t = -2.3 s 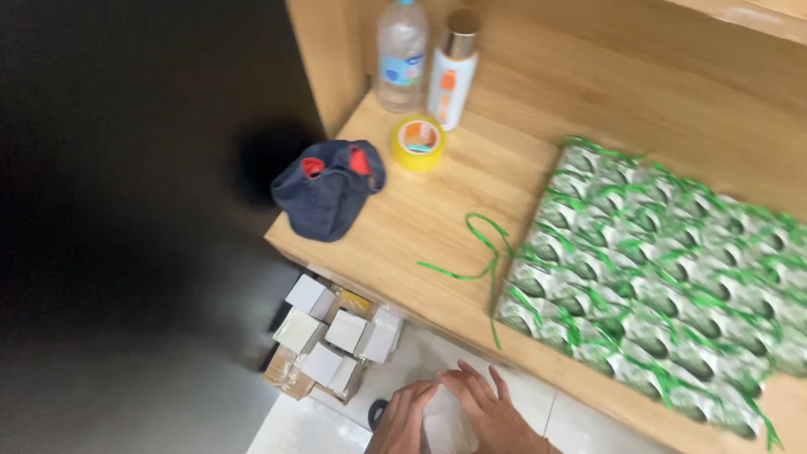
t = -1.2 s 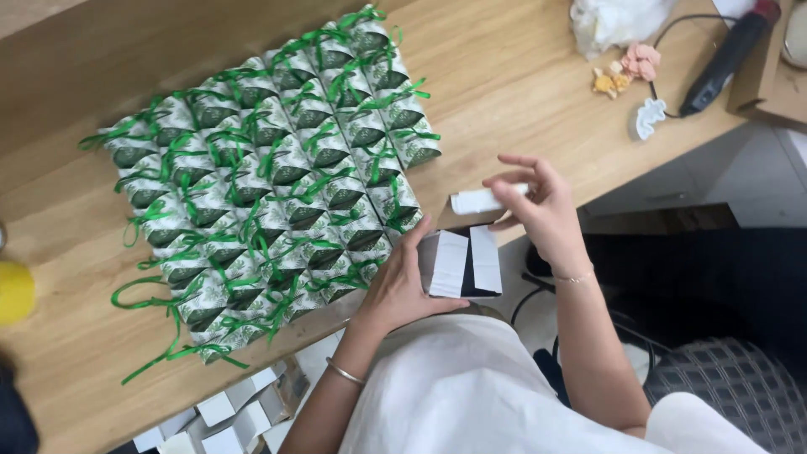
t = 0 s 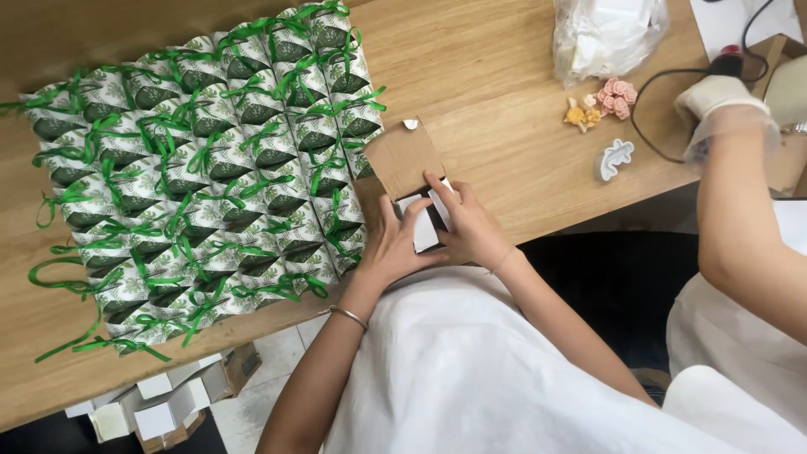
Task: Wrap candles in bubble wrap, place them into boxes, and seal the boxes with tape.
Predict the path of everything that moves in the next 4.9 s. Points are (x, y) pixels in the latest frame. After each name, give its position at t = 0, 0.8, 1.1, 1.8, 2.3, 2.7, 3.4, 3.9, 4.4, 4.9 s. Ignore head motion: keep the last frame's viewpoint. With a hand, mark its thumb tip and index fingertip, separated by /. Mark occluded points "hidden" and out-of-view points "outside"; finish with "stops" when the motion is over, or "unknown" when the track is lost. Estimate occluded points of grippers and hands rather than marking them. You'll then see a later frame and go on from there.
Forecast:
small white cardboard box: (424, 217) (432, 213) (428, 214) (388, 242) stops
clear bubble wrap pouch: hidden (434, 210) (426, 203) (410, 191) (363, 220) (297, 283) (301, 264) (286, 219) (280, 200) (281, 190)
green leaf-print candle gift box with ribbon: (362, 151) (362, 151) (362, 151) (362, 151) (362, 151) (362, 151) (360, 145) (320, 298) (325, 222) (329, 238)
left hand: (444, 255)/(428, 198) (418, 232)/(393, 213) (417, 230)/(395, 211) (404, 224)/(384, 195) (361, 257)/(366, 245) (279, 279)/(269, 263) (277, 259)/(274, 240) (295, 228)/(279, 214) (296, 251)/(275, 204) (301, 254)/(283, 202)
right hand: (439, 233)/(429, 174) (464, 190)/(466, 172) (433, 218)/(430, 206) (432, 211)/(426, 177) (373, 246)/(372, 223) (369, 122)/(364, 112) (376, 135)/(383, 128) (320, 247)/(303, 247) (353, 199)/(350, 201) (338, 236)/(345, 194)

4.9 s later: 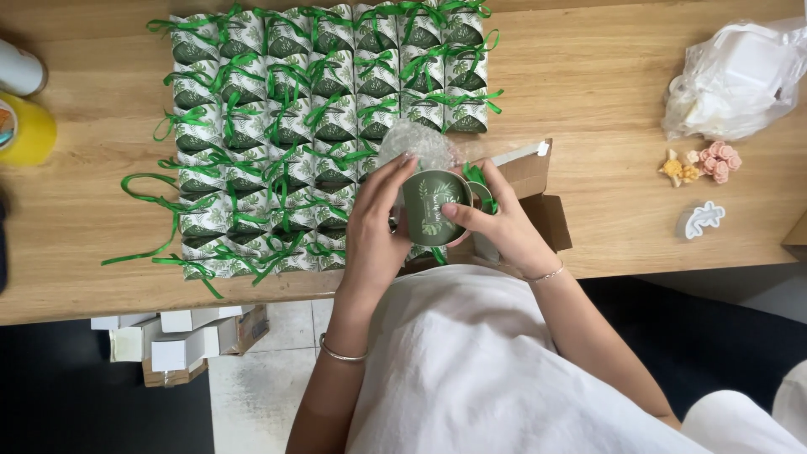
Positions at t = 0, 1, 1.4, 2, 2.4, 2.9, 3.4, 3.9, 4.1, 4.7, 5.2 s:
clear bubble wrap pouch: (415, 149) (420, 153) (403, 165) (418, 172) (424, 175) (444, 172) (442, 184) (433, 168) (425, 215) (447, 165) (445, 182)
green leaf-print candle gift box with ribbon: (436, 207) (480, 163) (445, 161) (452, 198) (454, 210) (452, 215) (450, 213) (448, 198) (446, 211) (457, 188) (464, 197)
left hand: (407, 216)/(416, 159) (436, 203)/(424, 175) (402, 186)/(399, 179) (414, 199)/(417, 197) (421, 201)/(424, 202) (426, 197)/(421, 187) (421, 192)/(417, 196) (420, 213)/(398, 200) (413, 210)/(400, 197) (425, 189)/(416, 187) (433, 184)/(416, 168)
right hand: (448, 206)/(458, 170) (508, 167)/(493, 164) (476, 178)/(470, 161) (472, 227)/(466, 139) (442, 227)/(444, 166) (437, 216)/(454, 172) (433, 219)/(451, 172) (445, 195)/(473, 165) (432, 219)/(446, 172) (434, 207)/(451, 167) (481, 188)/(481, 164)

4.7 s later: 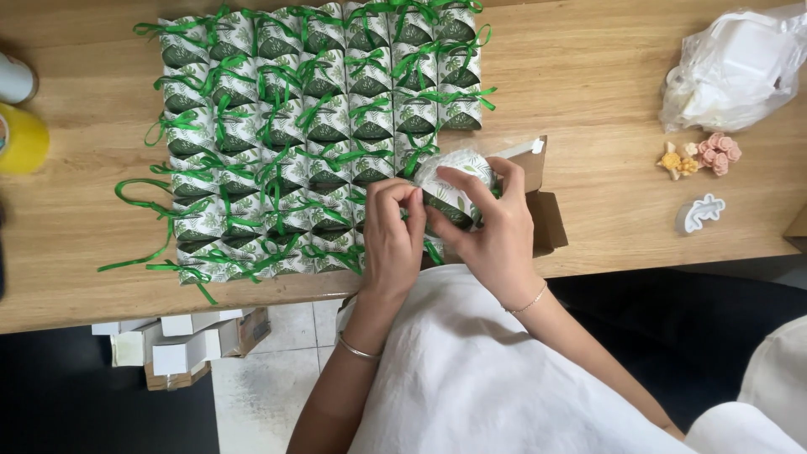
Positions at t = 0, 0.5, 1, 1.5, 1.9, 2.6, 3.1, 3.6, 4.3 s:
clear bubble wrap pouch: (444, 168) (442, 185) (454, 221) (450, 171) (424, 159) (456, 138) (465, 137) (480, 137) (465, 158)
green leaf-print candle gift box with ribbon: (454, 192) (462, 200) (492, 181) (468, 217) (474, 185) (476, 188) (473, 209) (479, 215) (501, 195)
left hand: (421, 192)/(412, 191) (430, 187)/(412, 171) (429, 203)/(430, 188) (420, 207)/(445, 158) (433, 217)/(471, 166) (410, 195)/(409, 178) (444, 182)/(419, 160) (445, 160)/(435, 161) (458, 220)/(448, 222)
right hand: (431, 211)/(447, 170) (479, 190)/(479, 165) (531, 166)/(518, 150) (480, 219)/(472, 193) (460, 215)/(499, 156) (497, 196)/(505, 166) (499, 206)/(499, 185) (501, 222)/(507, 203) (544, 190)/(515, 180)

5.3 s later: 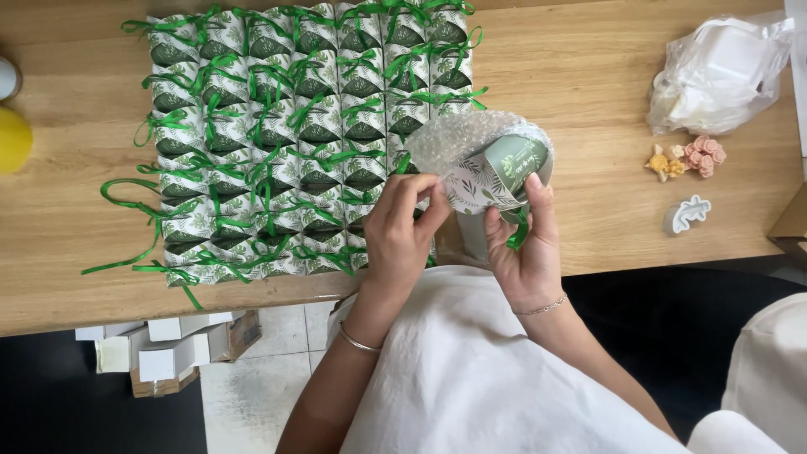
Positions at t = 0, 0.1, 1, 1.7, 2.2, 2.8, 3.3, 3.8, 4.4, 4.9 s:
clear bubble wrap pouch: (464, 146) (458, 148) (489, 144) (503, 139) (507, 141) (479, 143) (443, 152) (441, 145) (467, 146) (466, 174)
green leaf-print candle gift box with ribbon: (497, 174) (498, 173) (496, 182) (495, 187) (505, 185) (475, 171) (434, 184) (433, 164) (467, 148) (465, 190)
left hand: (440, 185)/(431, 177) (448, 193)/(439, 186) (462, 185)/(462, 189) (449, 180)/(454, 181) (453, 193)/(461, 201) (449, 195)/(435, 179) (392, 177)/(430, 167) (394, 161)/(418, 153) (430, 181)/(431, 178) (434, 192)/(423, 196)
right hand: (537, 178)/(521, 166) (537, 175)/(521, 168) (516, 194)/(534, 182) (504, 205)/(536, 184) (511, 203)/(550, 176) (456, 219)/(498, 171) (473, 193)/(480, 177) (459, 197)/(462, 193) (467, 184)/(486, 177) (459, 216)/(493, 216)

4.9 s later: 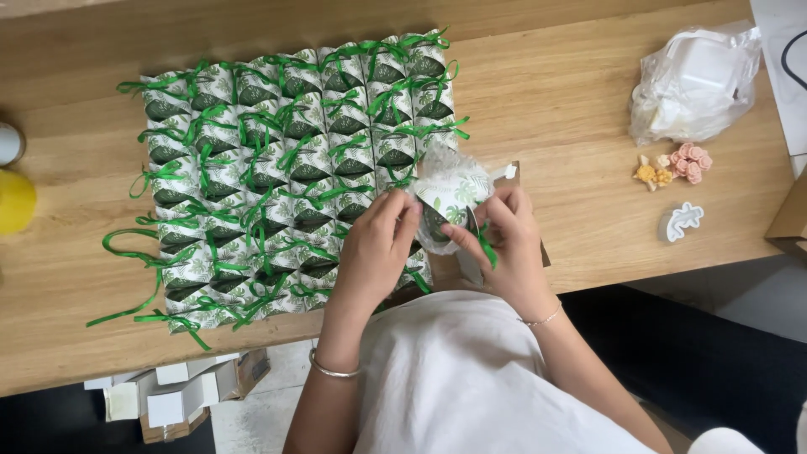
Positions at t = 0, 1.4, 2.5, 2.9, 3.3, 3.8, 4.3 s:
clear bubble wrap pouch: (451, 189) (466, 192) (481, 217) (597, 210) (653, 207) (597, 199) (611, 191)
green leaf-print candle gift box with ribbon: (451, 204) (462, 186) (478, 214) (593, 204) (637, 207) (591, 201) (606, 191)
left hand: (422, 208)/(411, 213) (456, 243)/(436, 234) (442, 247)/(438, 229) (559, 279)/(578, 227) (615, 219)/(626, 192) (592, 204)/(582, 188) (577, 198)/(580, 198)
right hand: (448, 230)/(481, 227) (481, 226)/(471, 212) (498, 253)/(492, 247) (591, 253)/(597, 241) (639, 223)/(634, 219) (594, 231)/(593, 219) (616, 211)/(618, 207)

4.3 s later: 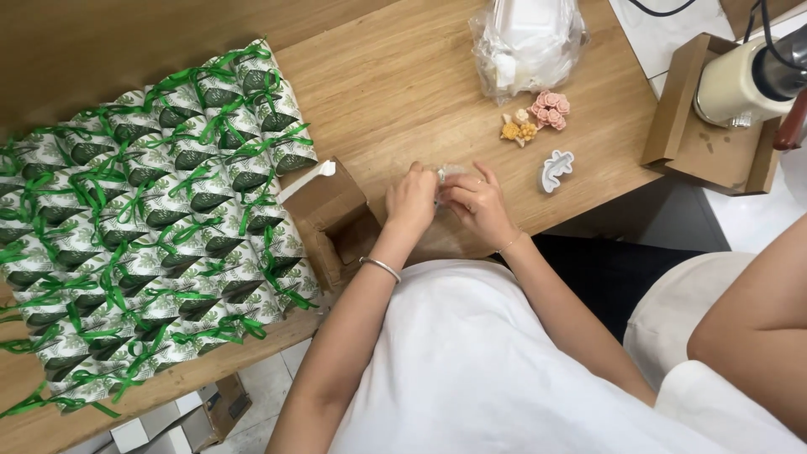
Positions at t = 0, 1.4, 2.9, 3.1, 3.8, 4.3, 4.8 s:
small white cardboard box: (343, 230) (343, 230) (343, 230) (343, 230) (323, 239) (320, 248) (306, 253)
clear bubble wrap pouch: (448, 183) (432, 187) (414, 191) (412, 192) (316, 255) (330, 252) (327, 254)
green leaf-print candle gift box with ribbon: (443, 184) (432, 188) (417, 189) (414, 192) (313, 256) (329, 254) (322, 254)
left hand: (426, 194)/(430, 193) (427, 188)/(413, 173) (432, 236)/(425, 217) (402, 279)/(398, 270) (325, 275)/(301, 265) (313, 277)/(302, 275) (333, 286)/(307, 257)
right hand: (449, 203)/(447, 200) (443, 188)/(446, 182) (429, 185)/(434, 154) (426, 187)/(426, 160) (329, 259)/(323, 231) (339, 251)/(335, 227) (322, 233)/(325, 209)

